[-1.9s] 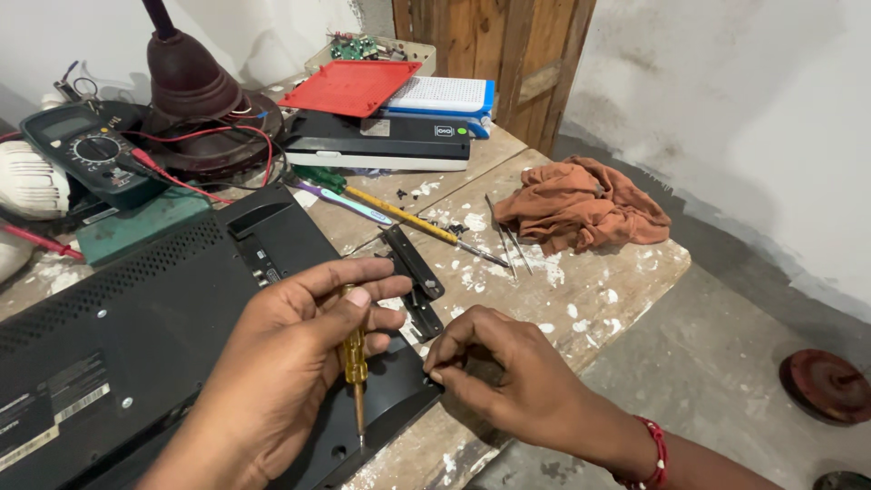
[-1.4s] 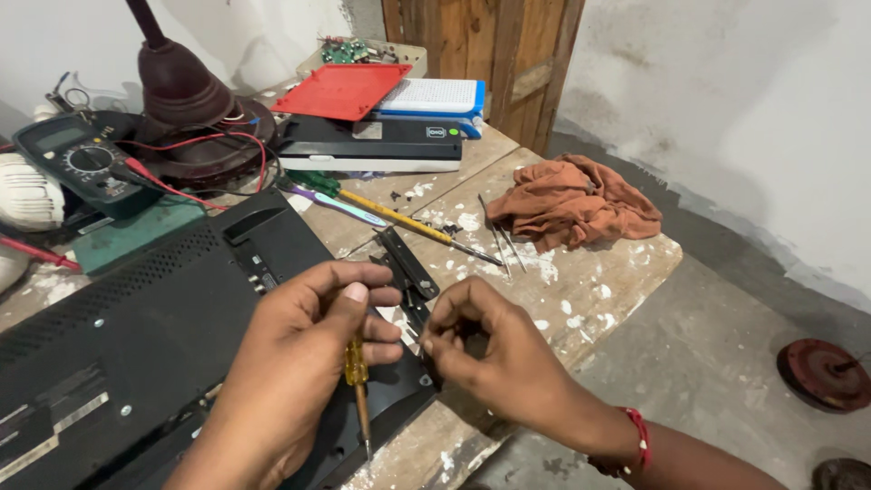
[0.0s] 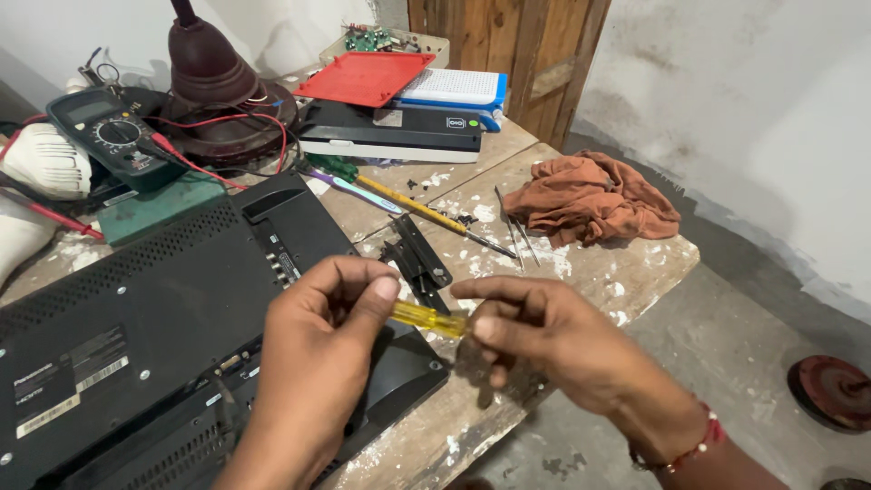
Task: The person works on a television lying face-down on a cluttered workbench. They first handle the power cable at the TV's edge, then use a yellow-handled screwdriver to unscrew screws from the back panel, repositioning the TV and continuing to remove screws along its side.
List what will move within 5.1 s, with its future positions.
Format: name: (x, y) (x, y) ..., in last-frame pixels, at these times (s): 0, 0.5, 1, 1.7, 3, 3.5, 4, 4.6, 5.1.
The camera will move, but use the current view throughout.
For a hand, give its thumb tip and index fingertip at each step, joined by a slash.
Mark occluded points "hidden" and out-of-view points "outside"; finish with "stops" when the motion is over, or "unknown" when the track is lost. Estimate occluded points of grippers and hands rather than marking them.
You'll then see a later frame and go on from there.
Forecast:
small yellow-handled screwdriver: (449, 325) (468, 303) (450, 330) (481, 285) (482, 284) (485, 282) (482, 295) stops
left hand: (392, 282)/(395, 284) (415, 315)/(413, 312) (426, 301)/(425, 305) (429, 367)/(429, 348) (421, 376)/(418, 363) (424, 382)/(422, 373) (409, 377)/(427, 365) stops
right hand: (476, 323)/(452, 296) (513, 276)/(486, 266) (470, 334)/(437, 280) (481, 305)/(452, 282) (484, 308)/(453, 282) (485, 296)/(459, 282) (487, 292)/(467, 273) (483, 300)/(463, 284) (478, 303)/(458, 287)

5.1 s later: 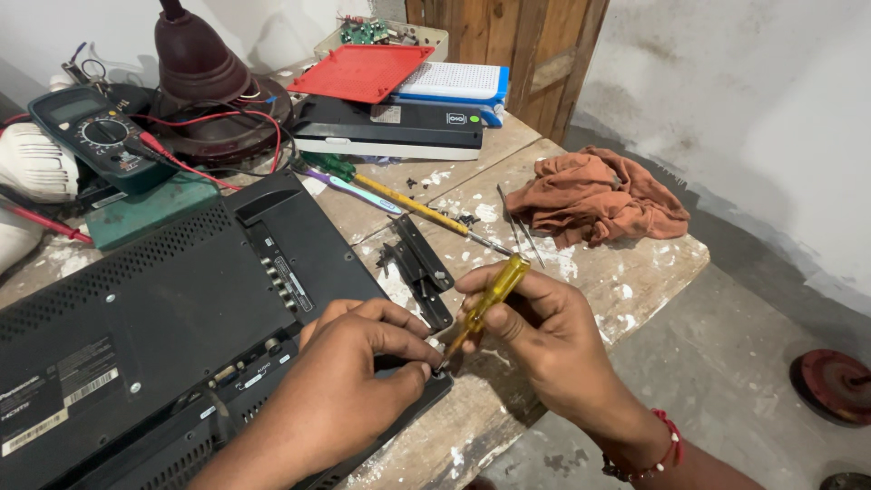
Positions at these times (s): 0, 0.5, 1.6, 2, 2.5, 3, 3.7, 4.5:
small yellow-handled screwdriver: (489, 305) (486, 316) (474, 315) (470, 313) (468, 309) (462, 313) (460, 310) (505, 295)
left hand: (417, 382)/(434, 367) (417, 383)/(432, 371) (424, 378)/(431, 364) (427, 374)/(431, 357) (435, 376)/(428, 354) (441, 381)/(425, 352) (434, 372)/(429, 354) (432, 382)/(426, 367)
right hand: (484, 307)/(462, 290) (485, 318)/(460, 301) (472, 321)/(449, 305) (468, 320)/(445, 300) (464, 316)/(443, 301) (464, 314)/(436, 291) (467, 309)/(448, 291) (521, 289)/(499, 268)

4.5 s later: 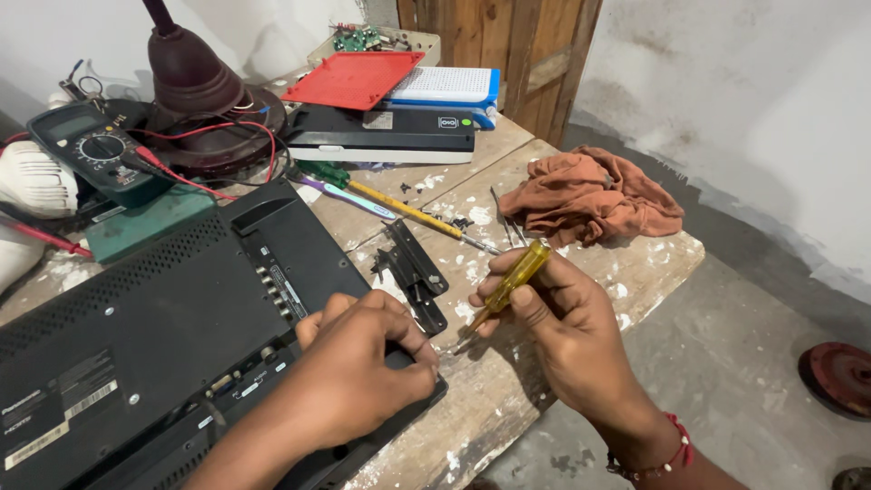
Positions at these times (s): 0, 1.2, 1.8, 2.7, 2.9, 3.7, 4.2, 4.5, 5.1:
small yellow-handled screwdriver: (501, 295) (487, 321) (469, 322) (438, 316) (428, 317) (452, 297) (362, 295) (389, 319) (431, 360)
left hand: (431, 384)/(425, 369) (422, 380)/(426, 372) (425, 379)/(428, 373) (441, 384)/(428, 364) (439, 385)/(425, 368) (431, 344)/(431, 315) (354, 324)/(356, 333) (380, 343)/(364, 348) (426, 381)/(408, 359)
right hand: (516, 289)/(495, 269) (497, 322)/(476, 300) (476, 329)/(460, 312) (436, 344)/(443, 306) (447, 319)/(417, 271) (476, 281)/(475, 244) (456, 383)/(447, 363) (452, 362)/(451, 352) (480, 386)/(466, 365)

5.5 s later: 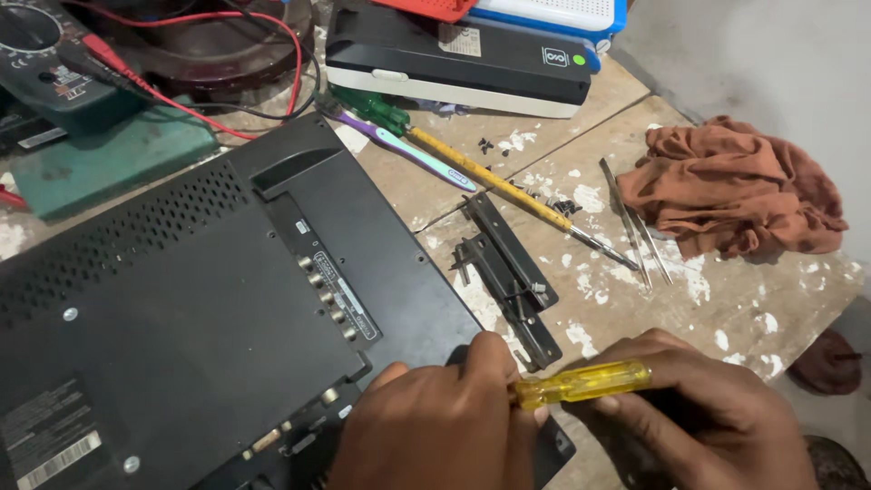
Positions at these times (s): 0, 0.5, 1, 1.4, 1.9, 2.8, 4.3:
small yellow-handled screwdriver: (536, 392) (537, 368) (518, 353) (490, 341) (483, 337) (493, 345) (496, 347)
left hand: (525, 424)/(491, 382) (515, 409)/(488, 375) (510, 390)/(480, 349) (495, 391)/(458, 352) (489, 391)/(458, 357) (501, 399)/(462, 359) (502, 400)/(468, 363)
right hand: (607, 409)/(598, 386) (602, 438)/(586, 418) (581, 442)/(568, 426) (567, 455)/(554, 437) (566, 445)/(557, 431) (575, 444)/(554, 426) (567, 447)/(575, 432)

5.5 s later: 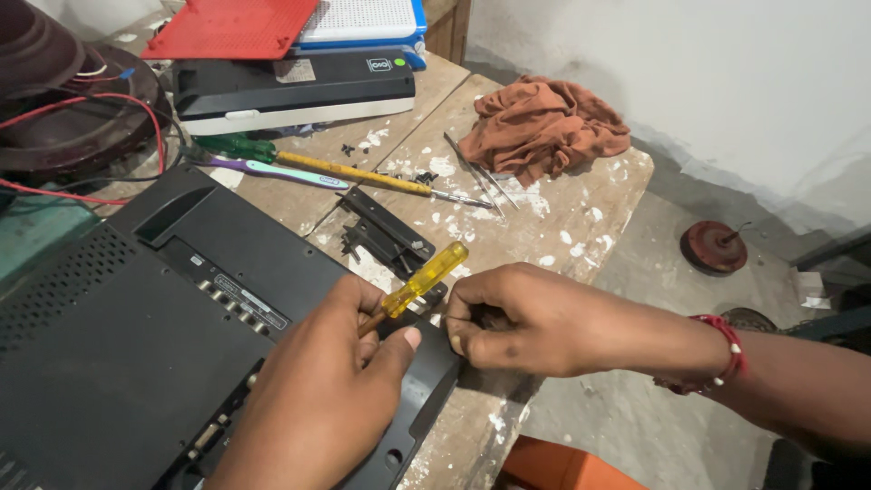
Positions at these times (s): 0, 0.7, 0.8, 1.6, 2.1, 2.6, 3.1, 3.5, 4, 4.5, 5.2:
small yellow-handled screwdriver: (400, 301) (400, 303) (401, 303) (512, 240) (516, 283) (513, 285) (497, 286) (484, 289) (483, 313) (469, 309) (445, 295)
left hand: (408, 345)/(375, 333) (411, 340)/(375, 325) (415, 335)/(376, 317) (428, 343)/(435, 310) (432, 359)/(450, 348) (430, 361)/(446, 347) (425, 360)/(436, 345) (423, 361)/(434, 339) (418, 364)/(431, 342) (406, 365)/(420, 343) (417, 353)/(426, 338)
right hand: (471, 353)/(475, 346) (472, 352)/(465, 342) (472, 347)/(462, 338) (562, 205)/(519, 207) (554, 257)/(518, 255) (543, 270)/(513, 262) (502, 306)/(466, 229) (497, 304)/(452, 245) (506, 317)/(463, 261) (488, 310)/(447, 267) (447, 305)/(420, 253)

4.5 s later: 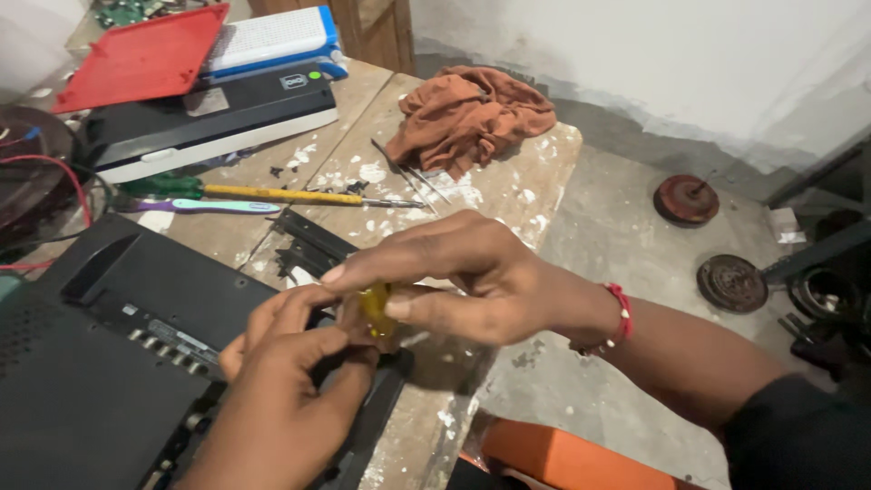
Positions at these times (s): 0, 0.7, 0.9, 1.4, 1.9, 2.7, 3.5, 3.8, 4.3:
small yellow-handled screwdriver: (377, 314) (358, 304) (367, 296) (355, 316) (361, 317) (349, 297) (360, 300) (333, 330) (336, 340)
left hand: (364, 372)/(376, 348) (367, 359)/(376, 344) (362, 365)/(373, 342) (362, 374)/(363, 343) (366, 366)/(374, 335) (335, 378)/(337, 348) (293, 322)/(286, 294) (307, 325)/(252, 282) (305, 323)/(264, 316)
right hand: (401, 311)/(345, 278) (362, 313)/(324, 267) (378, 299)/(346, 260) (356, 331)/(329, 299) (370, 325)/(357, 297) (351, 312)/(304, 270) (349, 350)/(330, 293) (327, 382)/(301, 328) (386, 315)/(342, 228)

